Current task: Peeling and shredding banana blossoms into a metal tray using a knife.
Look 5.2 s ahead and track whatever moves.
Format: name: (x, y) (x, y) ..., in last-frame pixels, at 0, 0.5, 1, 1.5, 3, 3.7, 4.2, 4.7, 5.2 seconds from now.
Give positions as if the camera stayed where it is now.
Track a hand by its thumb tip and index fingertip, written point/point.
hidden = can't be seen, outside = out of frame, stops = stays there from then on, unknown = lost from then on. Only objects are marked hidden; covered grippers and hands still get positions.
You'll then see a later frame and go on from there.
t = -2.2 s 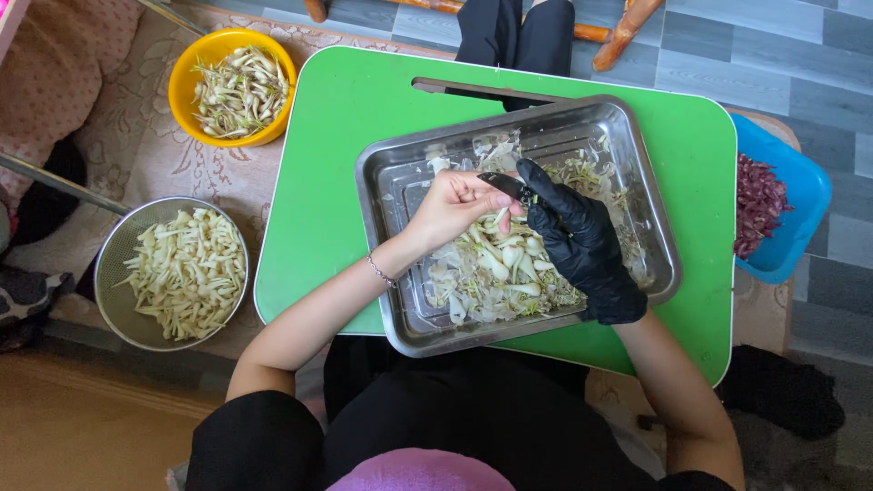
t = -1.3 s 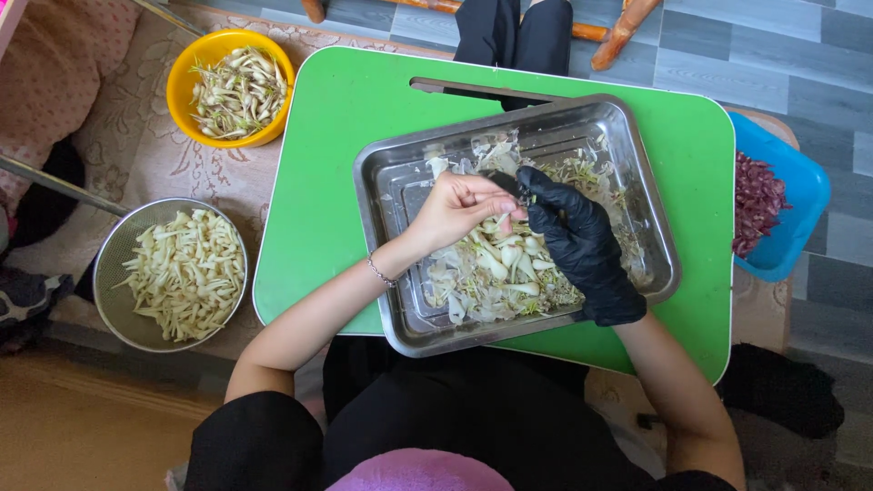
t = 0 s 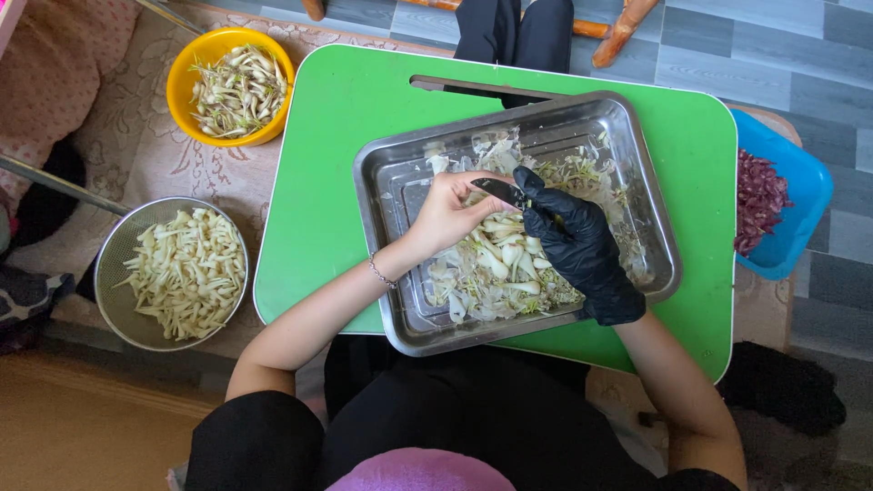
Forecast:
small knife with yellow handle: (521, 200) (518, 201) (518, 199) (518, 209) (516, 201) (517, 202) (513, 203) (518, 194) (546, 183)
left hand: (518, 205)/(521, 191) (517, 216)/(516, 199) (515, 214)/(514, 200) (505, 189)/(501, 176) (512, 196)/(506, 186) (509, 194)/(502, 187) (507, 194)/(502, 187) (510, 197)/(501, 192) (503, 182)/(498, 162)
right hand: (519, 216)/(527, 180) (512, 207)/(520, 187) (521, 212)/(525, 186) (519, 215)/(521, 161) (524, 219)/(525, 185) (529, 217)/(523, 181) (515, 217)/(513, 183) (525, 210)/(523, 185) (550, 199)/(535, 168)

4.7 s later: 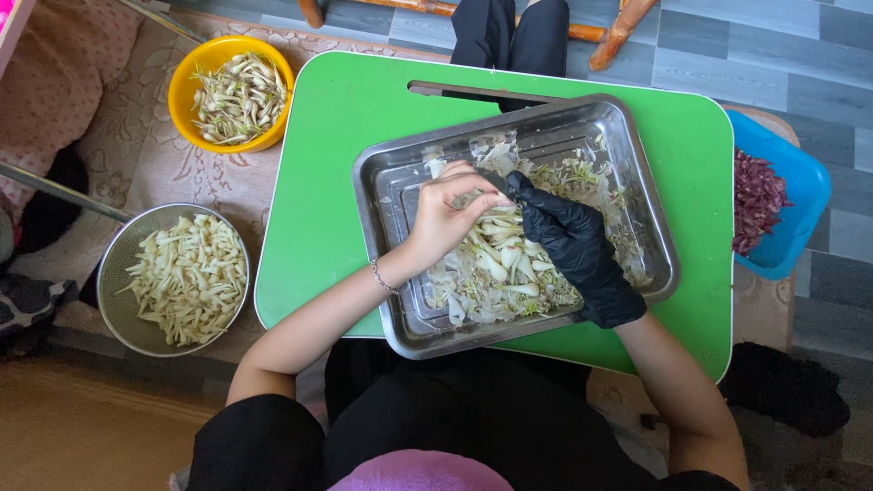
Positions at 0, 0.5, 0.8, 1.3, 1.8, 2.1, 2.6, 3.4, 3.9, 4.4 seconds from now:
small knife with yellow handle: (516, 196) (543, 185) (542, 186) (534, 182) (532, 185) (538, 184) hidden hidden hidden hidden
small white bulb with thin stem: (501, 200) (497, 176) (495, 178) (499, 190) (513, 199) (519, 206) (496, 174) stops
left hand: (508, 200)/(499, 195) (500, 185)/(495, 165) (504, 187)/(494, 172) (511, 200)/(497, 189) (515, 217)/(511, 218) (519, 218)/(517, 216) (494, 179)/(493, 153) (492, 169)/(497, 148) stops
right hand: (523, 212)/(521, 187) (547, 201)/(533, 171) (548, 201)/(521, 183) (544, 207)/(533, 180) (547, 194)/(539, 215) (548, 194)/(535, 190) (535, 220)/(516, 200) (544, 205)/(512, 210) (548, 204)/(516, 208) (552, 208)/(520, 209)

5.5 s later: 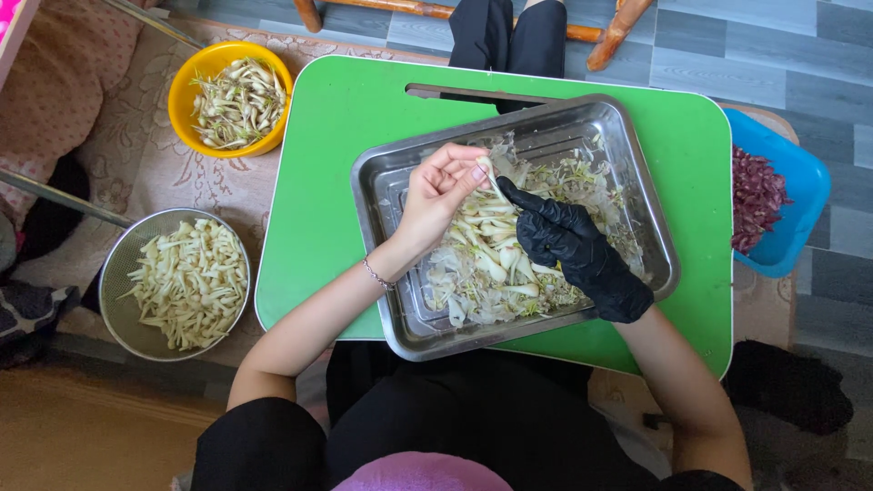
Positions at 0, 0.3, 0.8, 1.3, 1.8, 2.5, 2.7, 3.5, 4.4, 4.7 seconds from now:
small knife with yellow handle: hidden hidden hidden hidden hidden (529, 182) (533, 175) (514, 198) (513, 197) (519, 191)
small white bulb with thin stem: (488, 170) (491, 170) (494, 175) (499, 182) (498, 182) (506, 189) (509, 192) (502, 191) (504, 193) (502, 185)
left hand: (484, 169)/(487, 149) (483, 166)/(493, 147) (493, 175)/(503, 155) (497, 179)/(510, 160) (496, 178)/(507, 162) (504, 187)/(517, 170) (507, 192)/(520, 173) (500, 188)/(505, 168) stops
right hand: (560, 212)/(528, 206) (560, 211)/(528, 203) (555, 201)/(524, 191) (564, 205)/(532, 192) (536, 210)/(535, 157) (559, 192)/(531, 171) (563, 189)/(536, 168) (517, 216)/(518, 174) (533, 200)/(517, 178) (536, 209)/(521, 182)

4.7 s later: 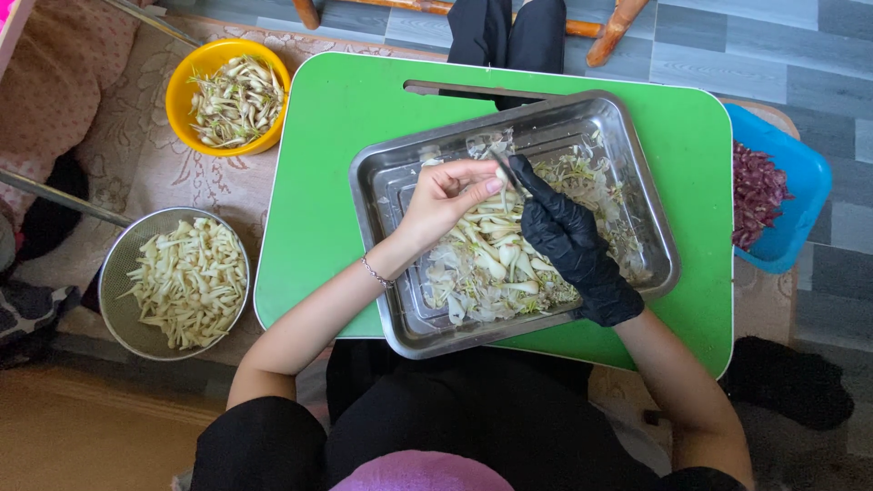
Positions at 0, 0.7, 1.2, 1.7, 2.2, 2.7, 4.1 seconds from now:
small knife with yellow handle: (518, 188) (513, 193) (517, 187) (513, 194) (516, 188) (540, 157) hidden
left hand: (501, 184)/(502, 162) (504, 193)/(506, 169) (502, 191)/(503, 165) (504, 191)/(507, 169) (500, 193)/(502, 168) (501, 183)/(500, 157) (490, 172)/(495, 144)
right hand: (535, 206)/(521, 179) (533, 207)/(519, 178) (540, 197)/(518, 178) (538, 198)/(518, 172) (539, 200)/(519, 179) (566, 186)/(537, 167) (552, 194)/(516, 182)

